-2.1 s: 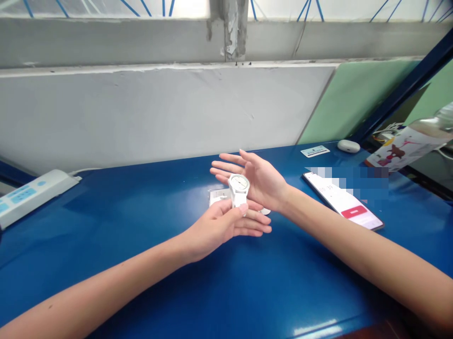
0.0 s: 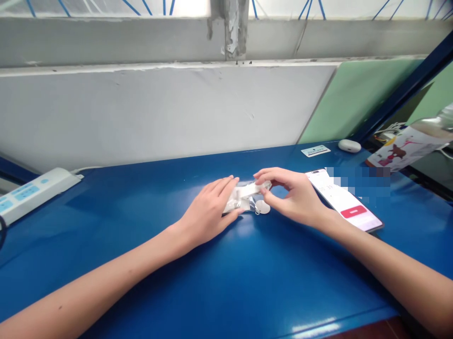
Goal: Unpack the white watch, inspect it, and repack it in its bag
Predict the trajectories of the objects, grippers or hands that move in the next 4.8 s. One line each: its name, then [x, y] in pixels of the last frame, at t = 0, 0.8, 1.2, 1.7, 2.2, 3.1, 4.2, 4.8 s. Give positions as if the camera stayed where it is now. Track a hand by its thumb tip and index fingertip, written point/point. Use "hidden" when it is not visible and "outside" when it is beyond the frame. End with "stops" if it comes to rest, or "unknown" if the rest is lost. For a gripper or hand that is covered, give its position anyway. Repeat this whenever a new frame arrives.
left hand: [242, 209]/[241, 182] [240, 209]/[241, 190] stops
right hand: [261, 191]/[259, 188] [260, 191]/[253, 189] [259, 199]/[251, 196] [257, 200]/[250, 197] [257, 202]/[254, 201] [263, 191]/[263, 200] [254, 210]/[241, 198] [250, 218]/[240, 202]

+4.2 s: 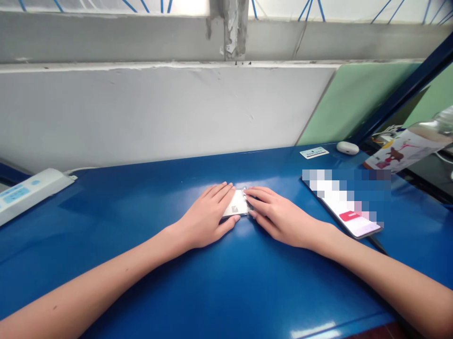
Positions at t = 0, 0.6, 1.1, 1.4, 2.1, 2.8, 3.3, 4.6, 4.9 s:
clear plastic bag with white card and round tag: [237, 202] [236, 203] [238, 203] [238, 203] [238, 201] [245, 196] [250, 207] [244, 209] [244, 209]
left hand: [238, 218]/[238, 191] [238, 217]/[237, 192] [237, 216]/[237, 191] [238, 217]/[237, 191] [240, 216]/[239, 189] [235, 217]/[240, 183] [243, 239]/[238, 177] [242, 237]/[236, 192] [242, 237]/[236, 192]
right hand: [253, 214]/[240, 201] [249, 222]/[239, 205] [242, 224]/[243, 215] [243, 218]/[248, 216] [257, 194]/[242, 185] [268, 183]/[262, 185] [259, 183]/[256, 189] [258, 232]/[245, 185] [257, 231]/[249, 183]

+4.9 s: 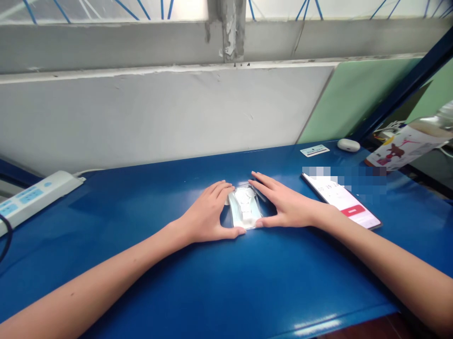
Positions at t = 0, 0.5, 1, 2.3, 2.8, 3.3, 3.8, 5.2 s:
clear plastic bag with white card and round tag: [245, 207] [245, 207] [245, 205] [246, 206] [245, 205] [241, 197] [241, 201] [244, 202]
left hand: [244, 234]/[237, 191] [244, 233]/[237, 190] [243, 230]/[233, 185] [244, 230]/[234, 186] [244, 230]/[233, 182] [231, 202]/[233, 184] [235, 218]/[237, 186] [238, 219]/[229, 193]
right hand: [258, 227]/[250, 181] [258, 227]/[250, 182] [260, 226]/[252, 180] [261, 228]/[249, 181] [261, 228]/[248, 183] [257, 202]/[252, 184] [260, 202]/[251, 189] [265, 216]/[253, 184]

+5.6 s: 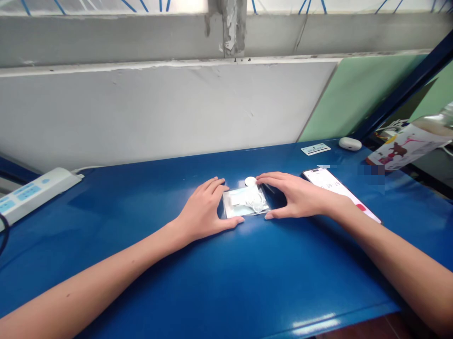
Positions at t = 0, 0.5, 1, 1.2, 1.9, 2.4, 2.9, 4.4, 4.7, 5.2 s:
left hand: [241, 222]/[229, 192] [242, 224]/[230, 190] [238, 210]/[233, 190] [236, 205]/[233, 192] [239, 218]/[237, 188] stops
right hand: [269, 220]/[254, 184] [270, 220]/[256, 186] [265, 212]/[252, 187] [264, 199]/[253, 193] [264, 192]/[254, 184] [267, 219]/[256, 184] [268, 219]/[255, 184] [266, 217]/[256, 184] [255, 212]/[252, 185] [263, 198]/[247, 184]

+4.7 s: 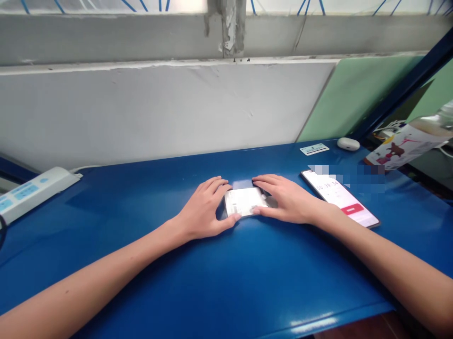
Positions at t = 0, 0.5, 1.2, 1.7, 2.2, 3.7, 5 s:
right hand: [254, 211]/[251, 184] [261, 197]/[246, 183] [269, 193]/[250, 187] [266, 198]/[260, 198] [262, 205]/[252, 188] [268, 197]/[262, 194] [261, 203]/[249, 194]

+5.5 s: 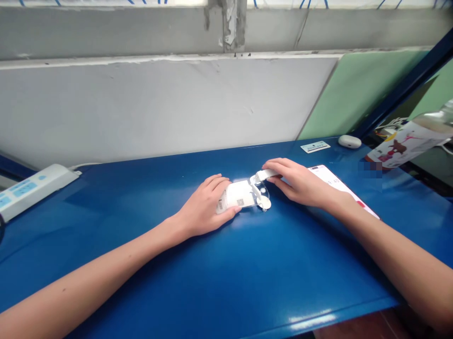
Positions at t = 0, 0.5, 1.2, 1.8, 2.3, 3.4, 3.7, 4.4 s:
white wristwatch: [261, 177] [260, 170] [245, 157] [235, 168] [234, 166] [236, 163] [241, 163] [238, 168]
left hand: [238, 209]/[234, 186] [236, 195]/[225, 160] [236, 185]/[245, 191] [252, 193]/[260, 199] [250, 191]/[258, 200] [248, 187]/[254, 195] [253, 194]/[254, 196] [253, 198]/[264, 206]
right hand: [272, 179]/[261, 173] [272, 175]/[261, 163] [233, 154]/[244, 160] [228, 156]/[214, 164] [234, 152]/[212, 164] [240, 153]/[217, 158] [237, 145]/[232, 157] [229, 165]/[212, 167]

